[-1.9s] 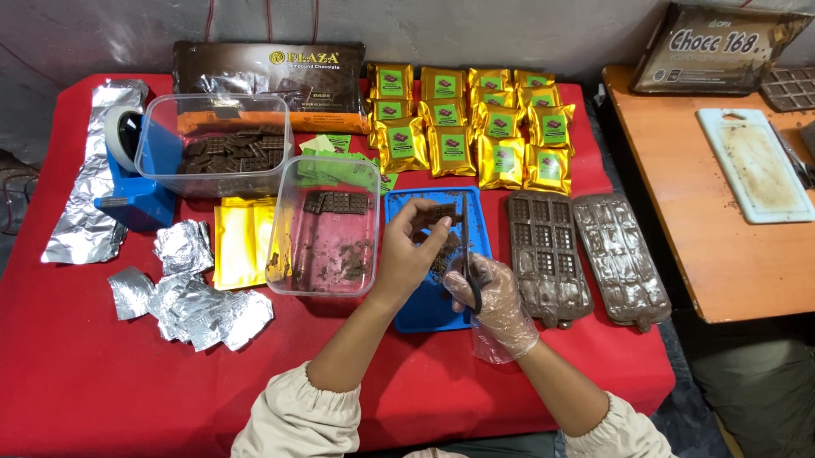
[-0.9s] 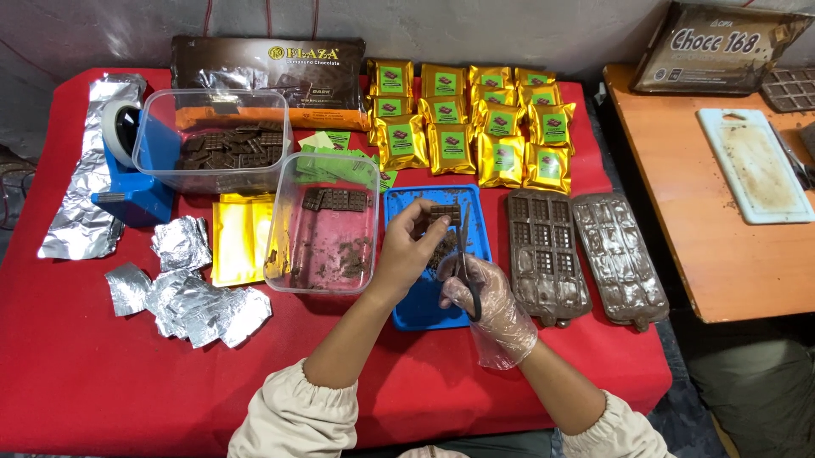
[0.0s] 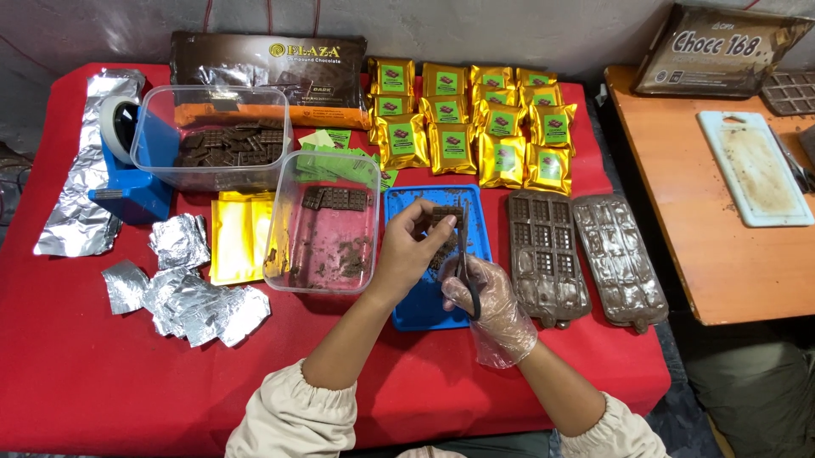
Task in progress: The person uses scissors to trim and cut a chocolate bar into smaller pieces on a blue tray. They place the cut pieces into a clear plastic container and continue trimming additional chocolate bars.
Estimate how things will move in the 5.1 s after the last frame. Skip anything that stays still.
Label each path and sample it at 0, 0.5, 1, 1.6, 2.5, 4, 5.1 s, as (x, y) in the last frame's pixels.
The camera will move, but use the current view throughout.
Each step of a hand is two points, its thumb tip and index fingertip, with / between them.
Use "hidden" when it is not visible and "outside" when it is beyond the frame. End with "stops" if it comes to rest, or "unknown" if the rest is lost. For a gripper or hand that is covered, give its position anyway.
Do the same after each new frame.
left hand: (455, 216)/(451, 224) (457, 217)/(450, 222) (446, 215)/(442, 212) (454, 219)/(452, 215) (457, 220)/(451, 212) (437, 214)/(439, 216) (444, 221)/(440, 227)

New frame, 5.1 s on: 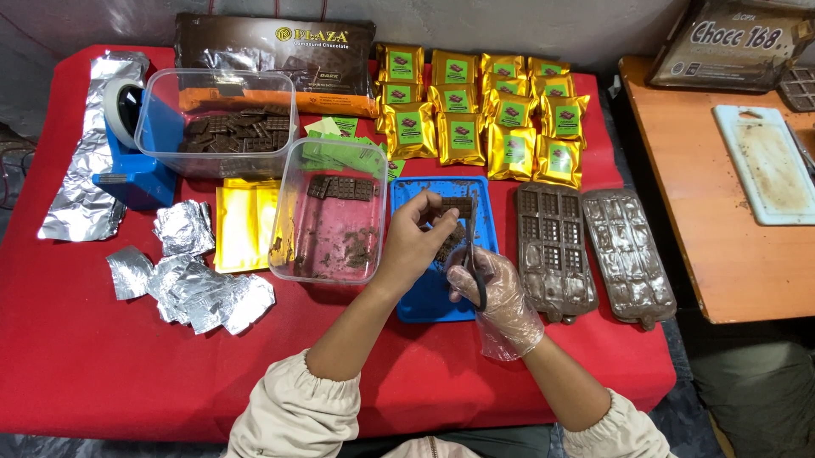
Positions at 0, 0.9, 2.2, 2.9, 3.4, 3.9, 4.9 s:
black-handled scissors: (471, 251) (474, 249) (474, 249) (471, 248) (479, 244) (510, 233) (509, 235)
small chocolate bar: (455, 207) (455, 208) (455, 207) (457, 209) (459, 209) (479, 238) (460, 221)
left hand: (453, 212)/(448, 219) (453, 212)/(445, 221) (451, 207)/(447, 218) (455, 214)/(447, 223) (459, 213)/(451, 224) (474, 243)/(470, 247) (474, 224)/(471, 216)
right hand: (446, 271)/(450, 270) (449, 267)/(450, 265) (449, 266)/(451, 265) (447, 269)/(451, 266) (452, 257)/(460, 260) (497, 233)/(486, 241) (479, 241)/(482, 241)

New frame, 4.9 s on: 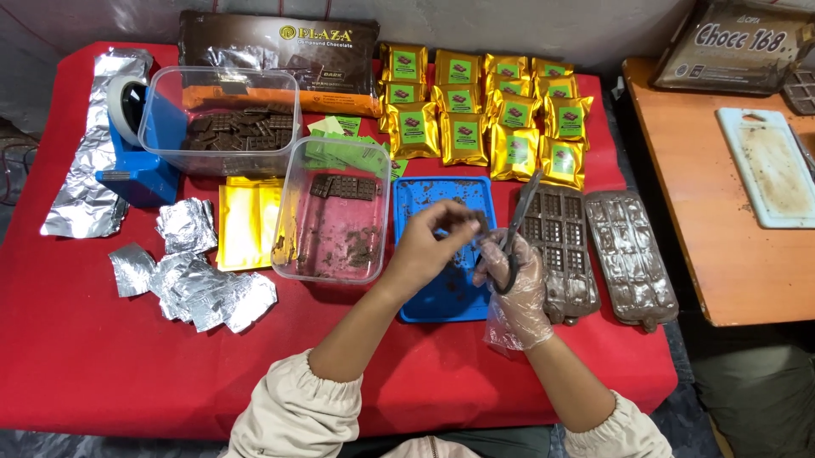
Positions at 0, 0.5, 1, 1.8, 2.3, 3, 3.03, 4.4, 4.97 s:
black-handled scissors: (512, 235) (471, 254) stops
small chocolate bar: (463, 221) (457, 199) (461, 203) stops
left hand: (478, 224)/(475, 217) (455, 200)/(454, 194) (463, 204)/(459, 203) (463, 205)/(458, 205) (459, 204)/(456, 204) (455, 203)/(457, 210) (456, 204)/(457, 209) (459, 208)/(458, 214) (463, 209)/(458, 217)
right hand: (482, 242)/(485, 241) (445, 274)/(446, 270) (447, 270)/(451, 272) stops

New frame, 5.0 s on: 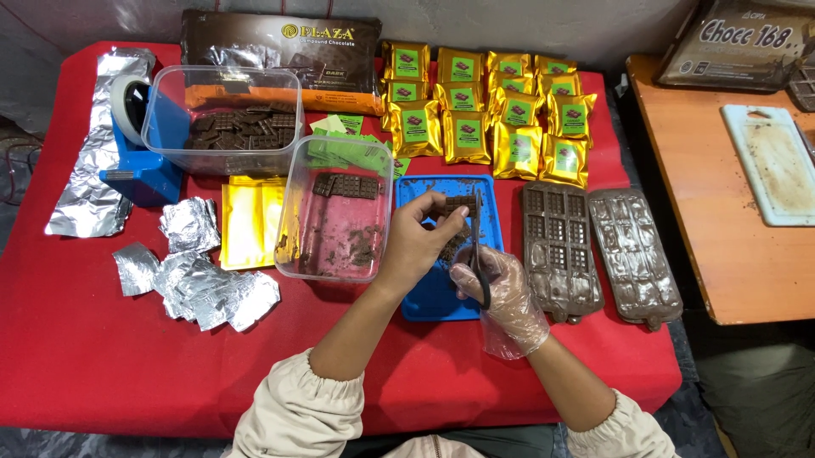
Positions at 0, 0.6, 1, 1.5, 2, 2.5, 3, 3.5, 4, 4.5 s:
black-handled scissors: (475, 248) (487, 239) (484, 242) (475, 249) (475, 250) (474, 248) (475, 247) (510, 229) (500, 233) (500, 232)
small chocolate bar: (460, 205) (458, 206) (451, 197) (459, 199) (462, 202) (462, 201) (462, 202) (479, 233) (466, 210) (463, 208)
left hand: (466, 208)/(460, 216) (464, 210)/(454, 207) (453, 202)/(449, 196) (465, 206)/(460, 196) (469, 210)/(462, 197) (468, 209)/(464, 198) (466, 209)/(460, 199) (482, 240)/(484, 232) (470, 218)/(467, 208) (468, 216)/(467, 210)
right hand: (448, 267)/(456, 268) (462, 254)/(472, 257) (458, 259)/(466, 260) (452, 270)/(453, 260) (451, 270)/(453, 264) (448, 271)/(456, 270) (450, 270)/(461, 274) (492, 238)/(490, 246) (477, 241)/(479, 245) (476, 243)/(483, 248)

